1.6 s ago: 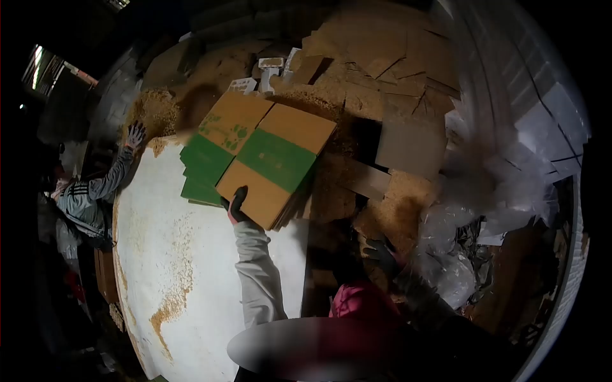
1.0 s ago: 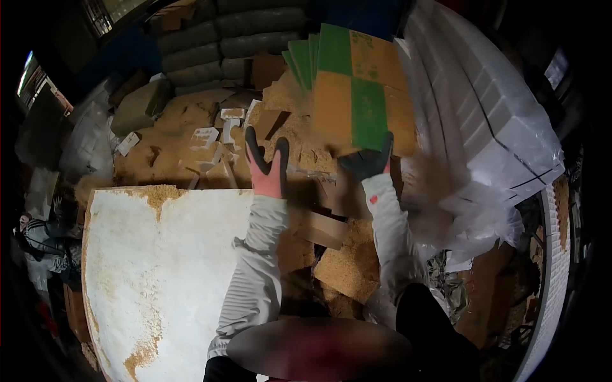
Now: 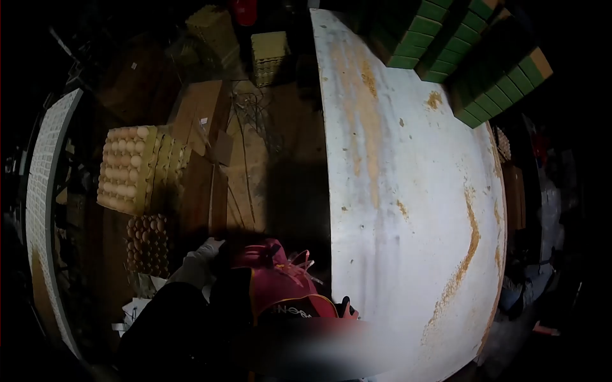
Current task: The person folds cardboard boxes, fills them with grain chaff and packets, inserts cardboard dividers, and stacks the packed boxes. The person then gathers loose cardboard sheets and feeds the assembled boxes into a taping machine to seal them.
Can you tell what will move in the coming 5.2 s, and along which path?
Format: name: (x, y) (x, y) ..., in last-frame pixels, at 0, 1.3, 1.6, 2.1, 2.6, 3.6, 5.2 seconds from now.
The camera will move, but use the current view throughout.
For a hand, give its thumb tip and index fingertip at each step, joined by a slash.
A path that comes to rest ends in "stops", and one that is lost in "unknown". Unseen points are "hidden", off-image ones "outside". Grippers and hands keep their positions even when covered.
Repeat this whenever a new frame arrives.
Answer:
left hand: (227, 238)/(222, 236) (202, 84)/(203, 87) (204, 42)/(202, 44) outside outside outside outside
right hand: (347, 298)/(338, 304) (267, 36)/(272, 36) outside outside outside outside outside

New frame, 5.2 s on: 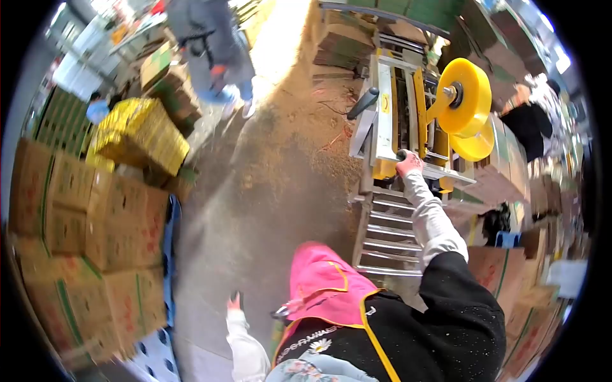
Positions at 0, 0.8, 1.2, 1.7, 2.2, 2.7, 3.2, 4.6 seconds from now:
green and brown cardboard box: hidden hidden hidden outside outside (419, 27) (421, 23) hidden
green and brown cardboard box: hidden hidden hidden outside outside outside outside (426, 33)
left hand: (241, 295)/(233, 292) (267, 68)/(263, 71) (340, 18)/(338, 21) outside outside (397, 20)/(400, 26) (399, 35)/(413, 39) outside
right hand: (400, 163)/(399, 154) (381, 51)/(393, 49) (376, 52)/(389, 54) outside outside (395, 29)/(400, 30) (416, 24)/(428, 27) (415, 9)/(421, 10)

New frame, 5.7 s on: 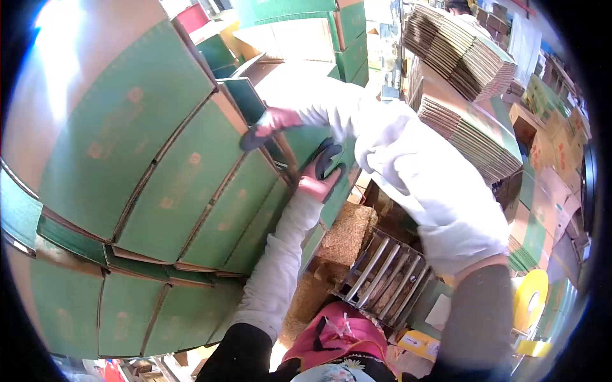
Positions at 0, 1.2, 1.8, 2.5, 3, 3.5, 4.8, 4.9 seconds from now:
green and brown cardboard box: (292, 95) (424, 295) (429, 294) hidden hidden hidden hidden hidden
green and brown cardboard box: (324, 165) (324, 165) (311, 120) (405, 283) (439, 292) (431, 278) hidden hidden
green and brown cardboard box: (323, 158) (323, 158) (323, 158) (323, 158) (323, 158) (339, 159) hidden hidden
left hand: (344, 176)/(340, 158) (394, 304)/(387, 283) (397, 248)/(402, 236) (371, 304)/(378, 287) (400, 281)/(392, 268) (341, 212)/(335, 203) (353, 215)/(342, 200) (345, 213)/(333, 198)
right hand: (261, 134)/(257, 104) (400, 287)/(408, 269) (301, 175)/(294, 160) (403, 325)/(411, 304) (407, 278)/(416, 259) (354, 220)/(342, 197) (308, 216)/(289, 185) (313, 216)/(300, 192)

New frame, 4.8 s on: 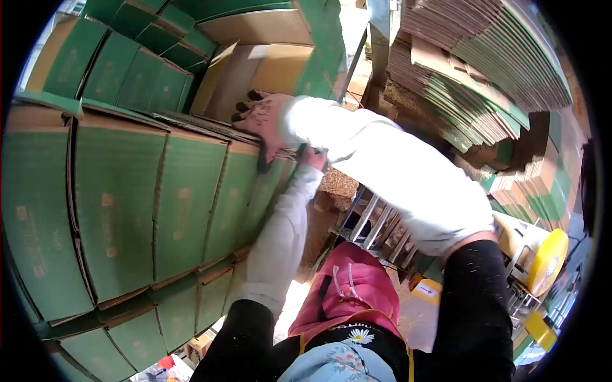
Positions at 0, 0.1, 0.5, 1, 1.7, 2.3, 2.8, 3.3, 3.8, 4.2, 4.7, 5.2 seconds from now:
green and brown cardboard box: (263, 81) (261, 85) (423, 209) (440, 240) (449, 233) hidden hidden hidden hidden hidden hidden hidden
green and brown cardboard box: (300, 107) (300, 107) (300, 107) (300, 107) (316, 118) (427, 238) (445, 237) (451, 235) hidden hidden hidden hidden
green and brown cardboard box: (334, 132) (334, 132) (334, 132) (334, 132) (334, 132) (334, 132) (334, 132) (352, 147) (433, 238) (457, 254) (473, 260) hidden
green and brown cardboard box: (43, 215) (43, 215) (43, 215) (43, 215) (43, 215) (43, 215) (43, 215) (43, 215) (43, 215) (43, 215) (45, 164) (193, 26)
green and brown cardboard box: (117, 205) (117, 205) (117, 205) (117, 205) (117, 205) (117, 205) (117, 205) (117, 205) (117, 205) (117, 205) (124, 171) (265, 71)
green and brown cardboard box: (186, 202) (186, 202) (186, 202) (186, 202) (186, 202) (186, 202) (186, 202) (186, 202) (186, 202) (186, 202) (194, 167) (293, 102)
green and brown cardboard box: (229, 201) (229, 201) (229, 201) (229, 201) (229, 201) (229, 201) (229, 201) (229, 201) (229, 201) (229, 201) (236, 178) (314, 125)
green and brown cardboard box: (280, 195) (280, 195) (280, 195) (280, 195) (280, 195) (280, 195) (280, 195) (280, 195) (280, 195) (280, 195) (265, 187) (327, 141)
left hand: (343, 142)/(325, 121) (333, 139)/(313, 120) (360, 243)/(348, 215) (403, 228)/(393, 193) (343, 161)/(333, 148) (382, 235)/(391, 206) (422, 244)/(421, 222) (341, 211)/(335, 184) (391, 229)/(400, 199) (417, 246)/(415, 223) (259, 237)/(255, 227) (287, 227)/(274, 215)
right hand: (270, 162)/(235, 123) (279, 160)/(254, 127) (408, 273)/(403, 257) (415, 244)/(424, 226) (344, 165)/(320, 157) (419, 231)/(417, 213) (388, 214)/(392, 186) (367, 169)/(352, 159) (431, 206)/(436, 189) (419, 237)/(432, 216) (235, 108)/(240, 97) (322, 48)/(323, 49)

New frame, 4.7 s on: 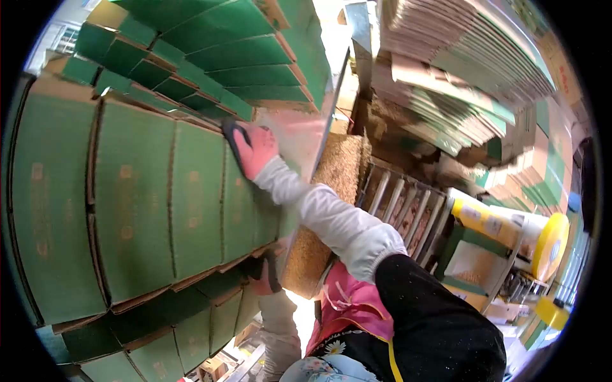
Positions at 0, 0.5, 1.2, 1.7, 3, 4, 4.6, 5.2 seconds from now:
green and brown cardboard box: (13, 210) (68, 45) hidden (435, 232) (502, 306) hidden hidden hidden
green and brown cardboard box: (55, 201) (193, 66) (137, 60) (71, 63) (71, 63) (422, 237) (490, 281) (490, 281)
green and brown cardboard box: (132, 205) (258, 104) (211, 110) (211, 110) (211, 110) (211, 110) (211, 110) (525, 347)
green and brown cardboard box: (198, 199) (288, 130) (278, 137) stops
green and brown cardboard box: (237, 205) (307, 150) (313, 165) stops
green and brown cardboard box: (265, 212) (321, 162) (299, 147) stops
left hand: (263, 259)/(258, 250) (289, 249)/(276, 239) unknown
right hand: (231, 141)/(235, 130) (308, 76)/(308, 76) unknown

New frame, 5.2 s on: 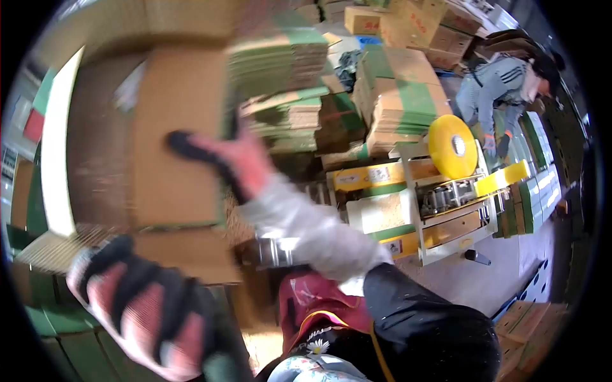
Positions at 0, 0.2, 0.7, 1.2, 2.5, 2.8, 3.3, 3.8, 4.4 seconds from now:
green and brown cardboard box: (143, 148) (253, 158) (293, 215) (323, 205) hidden hidden hidden hidden hidden
green and brown cardboard box: (147, 179) (147, 179) (147, 179) (147, 179) (312, 217) (298, 193) hidden hidden hidden
green and brown cardboard box: (168, 187) (168, 187) (168, 187) (168, 187) (168, 187) (168, 187) (246, 163) (292, 215) (299, 192)
green and brown cardboard box: (183, 196) (183, 196) (183, 196) (183, 196) (183, 196) (183, 196) (183, 196) (183, 196) (165, 199)
left hand: (219, 286)/(182, 280) (247, 258)/(239, 225) (278, 245)/(279, 225) (296, 224)/(282, 211) (307, 239)/(279, 226) (209, 217)/(192, 204) (239, 234)/(228, 213) (277, 235)/(265, 212) (157, 214)/(151, 207)
right hand: (191, 141)/(210, 109) (311, 168)/(313, 143) (316, 201)/(329, 182) (299, 199)/(298, 184) (319, 220)/(315, 209) (249, 186)/(247, 176) (309, 165)/(301, 154) (301, 188)/(305, 168) (206, 184)/(208, 181)

